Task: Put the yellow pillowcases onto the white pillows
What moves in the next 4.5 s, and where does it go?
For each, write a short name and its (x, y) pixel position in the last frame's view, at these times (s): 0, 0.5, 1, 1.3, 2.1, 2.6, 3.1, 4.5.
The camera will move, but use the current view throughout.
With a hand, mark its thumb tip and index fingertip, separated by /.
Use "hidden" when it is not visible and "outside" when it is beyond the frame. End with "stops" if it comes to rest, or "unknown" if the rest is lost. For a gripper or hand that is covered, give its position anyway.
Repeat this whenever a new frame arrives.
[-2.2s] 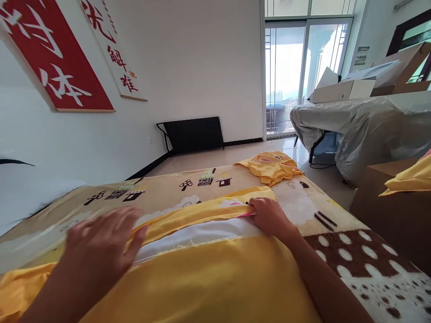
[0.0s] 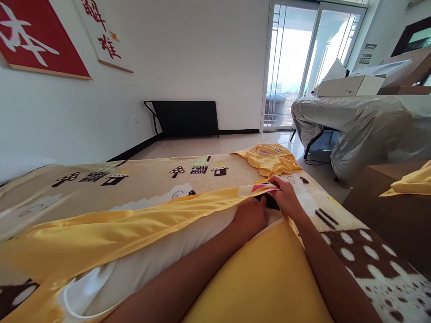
yellow pillowcase with rabbit print: (195, 256) (196, 256) (196, 257) (197, 256) (202, 253) (199, 254) (200, 253) (204, 257)
white pillow: (162, 253) (164, 254) (163, 254) (165, 254) (163, 255) (163, 258) (154, 263) (164, 257)
left hand: (264, 211)/(264, 202) (265, 214)/(263, 217) (264, 202)/(270, 193) (264, 204)/(270, 194) (273, 210)/(275, 213) (268, 204)/(272, 196) (269, 202)/(274, 202) (273, 206)/(280, 198)

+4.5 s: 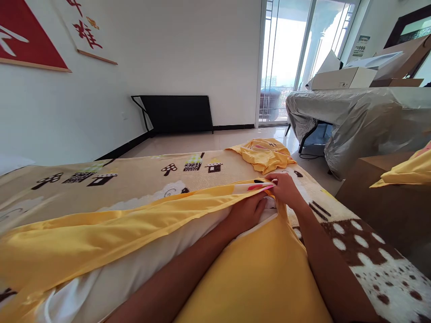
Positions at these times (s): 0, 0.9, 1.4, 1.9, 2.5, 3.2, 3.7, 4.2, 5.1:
yellow pillowcase with rabbit print: (195, 256) (195, 255) (196, 253) (196, 256) (193, 259) (191, 258) (191, 253) (186, 244) hidden
white pillow: (152, 258) (152, 256) (148, 259) (148, 260) (143, 266) (137, 268) (133, 271) (135, 264) hidden
left hand: (265, 202)/(273, 193) (264, 193)/(266, 186) (264, 188)/(265, 187) (263, 187)/(262, 186) (258, 189)/(262, 190) unknown
right hand: (268, 188)/(260, 186) (265, 187)/(263, 190) (268, 190)/(265, 194) (264, 191)/(263, 195) (259, 195)/(261, 194) (258, 194)/(256, 192) (270, 183)/(270, 185) (271, 176)/(272, 181) unknown

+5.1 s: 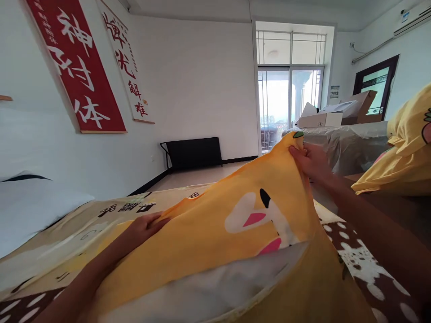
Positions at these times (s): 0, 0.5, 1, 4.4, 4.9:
yellow pillowcase with rabbit print: (215, 233) (154, 193) (160, 231) hidden (189, 221)
white pillow: (209, 287) (139, 258) (147, 272) hidden (199, 242)
right hand: (290, 145)/(300, 155) (280, 124)/(283, 134) (239, 137)/(242, 144) (262, 206)/(260, 204) (264, 232)/(269, 234)

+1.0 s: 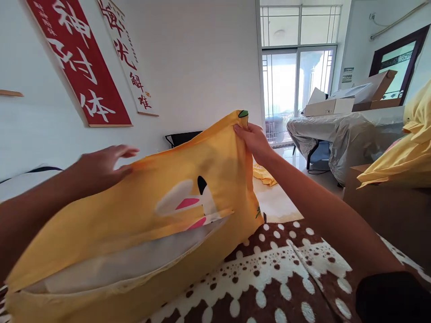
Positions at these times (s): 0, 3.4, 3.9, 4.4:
yellow pillowcase with rabbit print: (148, 220) hidden (184, 210) (177, 219)
white pillow: (135, 258) hidden (194, 231) (185, 233)
right hand: (231, 125)/(235, 133) (258, 197)/(256, 196) (260, 223)/(264, 224) (270, 223)/(271, 230)

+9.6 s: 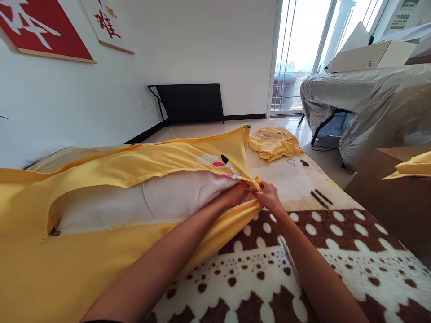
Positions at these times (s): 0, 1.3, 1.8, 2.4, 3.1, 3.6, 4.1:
yellow pillowcase with rabbit print: (128, 229) (130, 235) (132, 237) (131, 237) (131, 237) (131, 234) (134, 234)

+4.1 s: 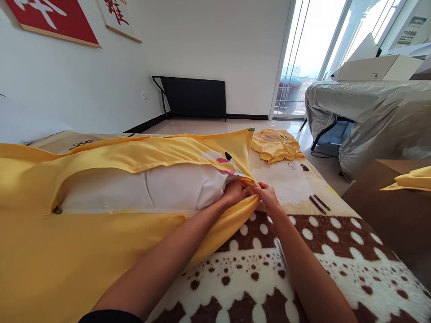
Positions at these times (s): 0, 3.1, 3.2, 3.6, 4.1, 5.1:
yellow pillowcase with rabbit print: (128, 224) (224, 193) (220, 197) (207, 202) (191, 215) (190, 222)
white pillow: (148, 188) (232, 159) (228, 161) (224, 163) (206, 167) (201, 174)
left hand: (254, 190)/(248, 192) (164, 242)/(180, 247) (173, 252)/(184, 244) (168, 248)/(178, 241) (100, 254)/(118, 250) unknown
right hand: (251, 187)/(251, 186) (164, 270)/(166, 250) unknown

